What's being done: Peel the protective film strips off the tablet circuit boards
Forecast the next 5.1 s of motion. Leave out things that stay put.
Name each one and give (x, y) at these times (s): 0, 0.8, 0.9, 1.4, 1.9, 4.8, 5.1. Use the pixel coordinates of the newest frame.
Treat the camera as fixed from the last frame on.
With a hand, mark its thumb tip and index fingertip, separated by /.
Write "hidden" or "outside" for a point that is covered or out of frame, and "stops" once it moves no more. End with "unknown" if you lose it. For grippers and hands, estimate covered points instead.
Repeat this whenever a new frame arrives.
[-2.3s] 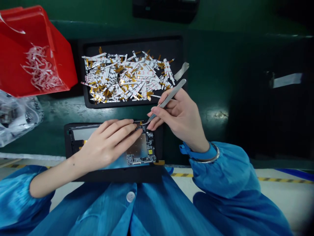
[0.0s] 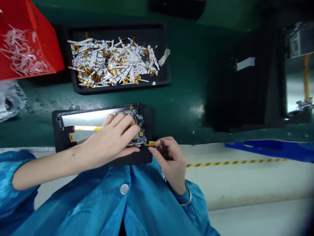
metal tweezers: (163, 151) (151, 157) (150, 156) (150, 157) (147, 155) hidden hidden
left hand: (140, 144)/(134, 134) (135, 134)/(133, 138) stops
right hand: (152, 147)/(155, 148) (145, 152)/(140, 151) (145, 151)/(141, 150) (143, 152)/(138, 149) (142, 150)/(136, 147) unknown

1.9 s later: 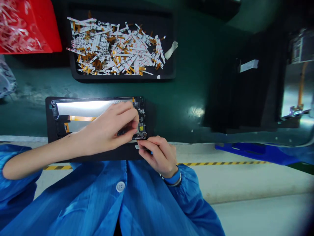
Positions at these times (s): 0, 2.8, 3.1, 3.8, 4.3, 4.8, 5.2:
open tablet assembly on black pad: hidden hidden (78, 123) (94, 130) stops
metal tweezers: (146, 150) hidden hidden (133, 43) (132, 17) (145, 82) (142, 77)
small white and amber flex strip: hidden hidden hidden (113, 37) (101, 22) (112, 73) (107, 69)

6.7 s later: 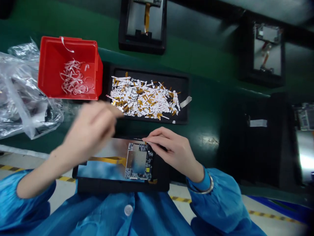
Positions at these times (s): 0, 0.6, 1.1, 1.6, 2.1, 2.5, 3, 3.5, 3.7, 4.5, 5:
open tablet assembly on black pad: (115, 160) (115, 156) (115, 157) (116, 157) (115, 157) (115, 156) (114, 156) (114, 156) (114, 156) (113, 153) (112, 151)
metal tweezers: (162, 147) (179, 140) (172, 138) (171, 139) (172, 135) (170, 131) (170, 130) (172, 133) (187, 141) (172, 214) (160, 207)
small white and amber flex strip: (140, 140) (143, 139) (148, 139) (149, 140) (148, 140) (146, 140) stops
left hand: (110, 119)/(117, 114) (133, 146)/(144, 142) (145, 138)/(146, 138) (147, 140)/(143, 138) (141, 148)/(148, 144) (138, 153)/(147, 143) (135, 157)/(143, 150) (132, 155)/(144, 148) (132, 158)/(144, 151) (148, 172)/(145, 173) (145, 171)/(143, 172)
right hand: (151, 141)/(143, 142) (166, 138)/(159, 139) (171, 125)/(166, 138) (168, 126)/(165, 139) (171, 125)/(169, 132) (158, 134)/(168, 129) (158, 132)/(170, 130) (158, 135)/(170, 133) (182, 138)/(187, 143) (159, 193)/(158, 191) (151, 190)/(146, 186)

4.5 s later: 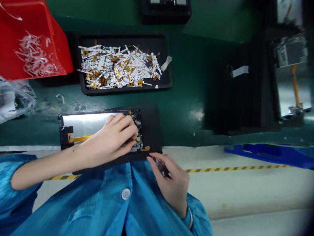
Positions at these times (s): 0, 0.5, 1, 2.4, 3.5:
metal tweezers: (164, 170) (152, 168) (147, 165) (143, 166) (149, 158)
right hand: (150, 158)/(150, 155) (143, 157)/(137, 154) (142, 156)/(133, 154) (141, 154)/(136, 152) (139, 151)/(136, 152)

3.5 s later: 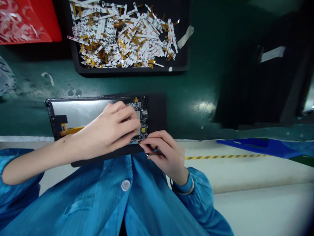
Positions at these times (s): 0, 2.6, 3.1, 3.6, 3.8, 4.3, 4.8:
open tablet assembly on black pad: (98, 122) outside hidden hidden hidden hidden hidden
open tablet assembly on black pad: hidden hidden hidden (43, 113) (103, 128) (107, 128) (109, 127)
metal tweezers: (156, 153) hidden hidden (176, 18) (143, 22) (105, 43) (139, 61)
small white and amber flex strip: hidden hidden hidden hidden hidden (85, 42) (99, 51)

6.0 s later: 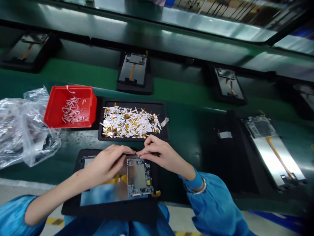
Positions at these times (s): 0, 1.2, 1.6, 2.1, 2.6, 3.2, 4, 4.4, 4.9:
open tablet assembly on black pad: (117, 180) (118, 177) (120, 176) (118, 176) (118, 177) (115, 172) stops
metal tweezers: (155, 153) (159, 143) (159, 142) (160, 143) (187, 160) (169, 211) (159, 212) (156, 211) (156, 208)
small white and amber flex strip: (136, 154) (142, 153) (141, 153) (140, 153) (140, 154) stops
left hand: (124, 155)/(133, 154) (131, 161)/(143, 156) (132, 164)/(139, 161) (133, 167)/(141, 160) (128, 169)/(140, 163) (151, 195)/(147, 188) (144, 188)/(144, 192) (143, 188)/(145, 191) (142, 190)/(144, 191)
right hand: (140, 157)/(136, 156) (151, 143)/(158, 139) (150, 142)/(159, 139) (150, 144)/(158, 141) (183, 154)/(178, 162) (157, 200)/(157, 202) (153, 206)/(146, 202) (153, 206)/(148, 201) (152, 201)/(148, 198)

